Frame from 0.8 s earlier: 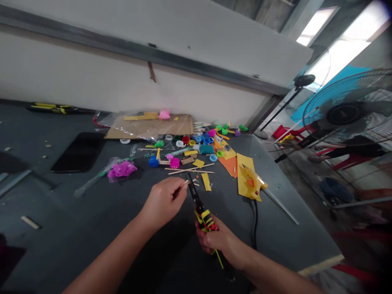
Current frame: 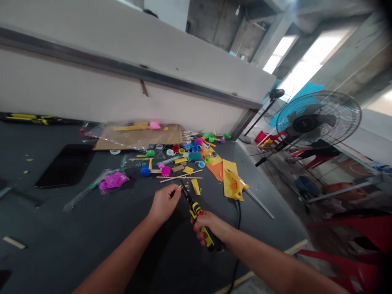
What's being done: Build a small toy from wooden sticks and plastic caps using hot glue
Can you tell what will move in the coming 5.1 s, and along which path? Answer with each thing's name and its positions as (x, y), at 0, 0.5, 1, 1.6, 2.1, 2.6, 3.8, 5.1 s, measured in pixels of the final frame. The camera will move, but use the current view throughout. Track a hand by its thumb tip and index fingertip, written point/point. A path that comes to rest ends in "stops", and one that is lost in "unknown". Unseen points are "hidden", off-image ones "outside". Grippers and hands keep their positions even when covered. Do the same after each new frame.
yellow and black pliers: (197, 212) (196, 208) (196, 211) (196, 209) (199, 209) (199, 207) (209, 182) (209, 179)
short wooden stick piece: (181, 187) (180, 186) (180, 187) (179, 186) (181, 188) (181, 188) (173, 182) (171, 185)
left hand: (179, 189)/(179, 198) (179, 189)/(179, 197) (179, 190)/(178, 197) (178, 189)/(177, 197) (180, 190)/(182, 196) (179, 191)/(182, 194) (173, 184)/(175, 194) (173, 185)/(169, 197)
right hand: (196, 229)/(193, 223) (196, 221)/(192, 219) (196, 228)/(194, 220) (194, 224)/(194, 221) (197, 214)/(194, 218) (196, 218)/(195, 218) (195, 184)/(199, 171) (173, 185)/(172, 183)

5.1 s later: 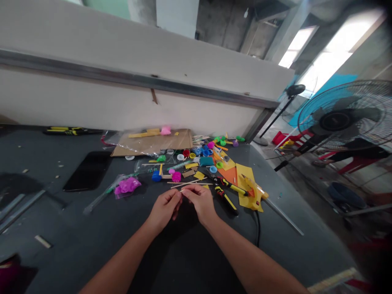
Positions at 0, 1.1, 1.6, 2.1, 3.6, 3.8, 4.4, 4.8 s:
short wooden stick piece: (181, 192) (181, 193) (182, 194) (177, 199) (180, 175) (176, 174) stops
left hand: (183, 192)/(180, 204) (181, 192)/(180, 204) (182, 197)/(182, 206) (180, 198)/(174, 209) (175, 191)/(178, 201) stops
right hand: (183, 192)/(182, 189) (184, 193)/(184, 191) (183, 195)/(183, 194) (180, 200)/(177, 198) (182, 175)/(182, 177) (177, 176)/(179, 177) stops

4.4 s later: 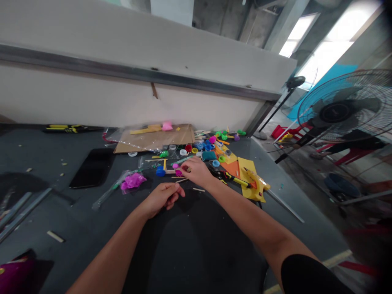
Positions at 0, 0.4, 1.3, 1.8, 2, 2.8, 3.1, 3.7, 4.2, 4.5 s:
short wooden stick piece: (179, 168) (180, 168) (184, 186) (172, 185) (167, 184) (167, 183) (167, 183) (168, 185) (178, 191) (178, 192)
thin wooden stick piece: (199, 189) (199, 189) (199, 189) (199, 189) (197, 189) (193, 185) (191, 189) (187, 194) stops
left hand: (181, 185)/(183, 196) (181, 185)/(183, 196) (184, 187)/(185, 197) (170, 188)/(167, 195) (166, 187)/(162, 193) (186, 189)/(187, 193) (179, 187)/(177, 197) (163, 185)/(163, 187) (176, 190)/(175, 192) (175, 191)/(175, 195)
right hand: (179, 170)/(181, 171) (180, 169)/(182, 170) (185, 189)/(185, 188) (203, 182)/(203, 182) (202, 191)/(203, 192) (194, 188)/(191, 184) (195, 186)/(193, 186) (193, 192)/(192, 193) (191, 193)/(191, 193) (189, 193)/(189, 193)

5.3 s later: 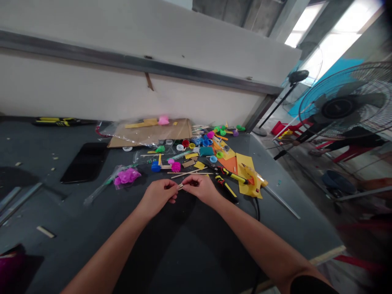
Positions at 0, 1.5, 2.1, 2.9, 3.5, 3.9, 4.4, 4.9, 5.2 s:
short wooden stick piece: (179, 186) (181, 180) (180, 180) (172, 181) (179, 180) stops
left hand: (181, 187)/(179, 191) (184, 183)/(183, 188) (183, 183)/(182, 186) (175, 181)/(174, 185) (182, 184)/(182, 192) (186, 187)/(186, 190) (186, 187)/(186, 193) (185, 189)/(184, 198) (184, 190)/(182, 199)
right hand: (183, 187)/(182, 185) (186, 181)/(186, 181) (184, 184)/(182, 180) (188, 179)/(189, 181) (184, 181)/(183, 183) (186, 180)/(189, 184) (185, 183)/(188, 185) (188, 178)/(184, 182) (194, 173)/(190, 175)

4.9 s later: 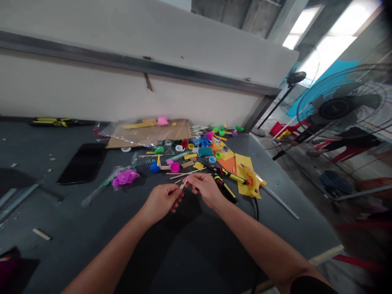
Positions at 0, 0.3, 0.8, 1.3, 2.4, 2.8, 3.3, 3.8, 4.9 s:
yellow and black pliers: (221, 176) (221, 176) (221, 179) (225, 187) (199, 206) (200, 206) (200, 208) stops
thin wooden stick piece: (183, 185) (183, 185) (177, 181) (175, 177) (175, 182) (175, 182) stops
left hand: (184, 190)/(183, 199) (183, 191)/(181, 200) (176, 186)/(177, 194) (173, 183)/(174, 192) (171, 186)/(171, 193) (171, 187)/(171, 194) (172, 188)/(172, 194) (173, 187)/(173, 193) (176, 184)/(177, 189)
right hand: (186, 179)/(183, 183) (193, 174)/(189, 176) (221, 189)/(228, 173) (224, 195)/(223, 182) (205, 221)/(201, 215) (205, 221)/(201, 215) (206, 225)/(199, 215) (205, 226)/(197, 214) (206, 229)/(198, 217)

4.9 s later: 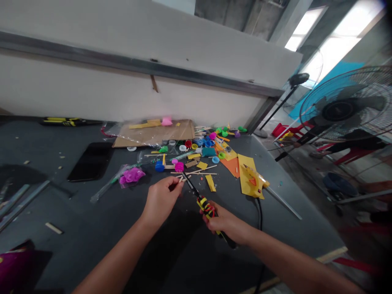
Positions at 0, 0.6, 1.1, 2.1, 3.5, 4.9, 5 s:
yellow and black pliers: (206, 207) (208, 208) (220, 206) (221, 203) (222, 201) (219, 169) (219, 169)
thin wooden stick piece: (183, 180) (186, 181) (200, 181) (200, 183) (201, 183) (196, 185) (195, 185)
left hand: (181, 183)/(182, 187) (185, 183)/(185, 187) (198, 183)/(199, 186) (197, 183)/(200, 184) (198, 184)/(202, 183) (201, 188)/(200, 195) (202, 188)/(200, 197)
right hand: (210, 227)/(203, 215) (213, 228)/(206, 216) (223, 225)/(217, 216) (222, 219)/(217, 211) (221, 218)/(219, 209) (197, 183)/(195, 183) (197, 184)/(195, 184)

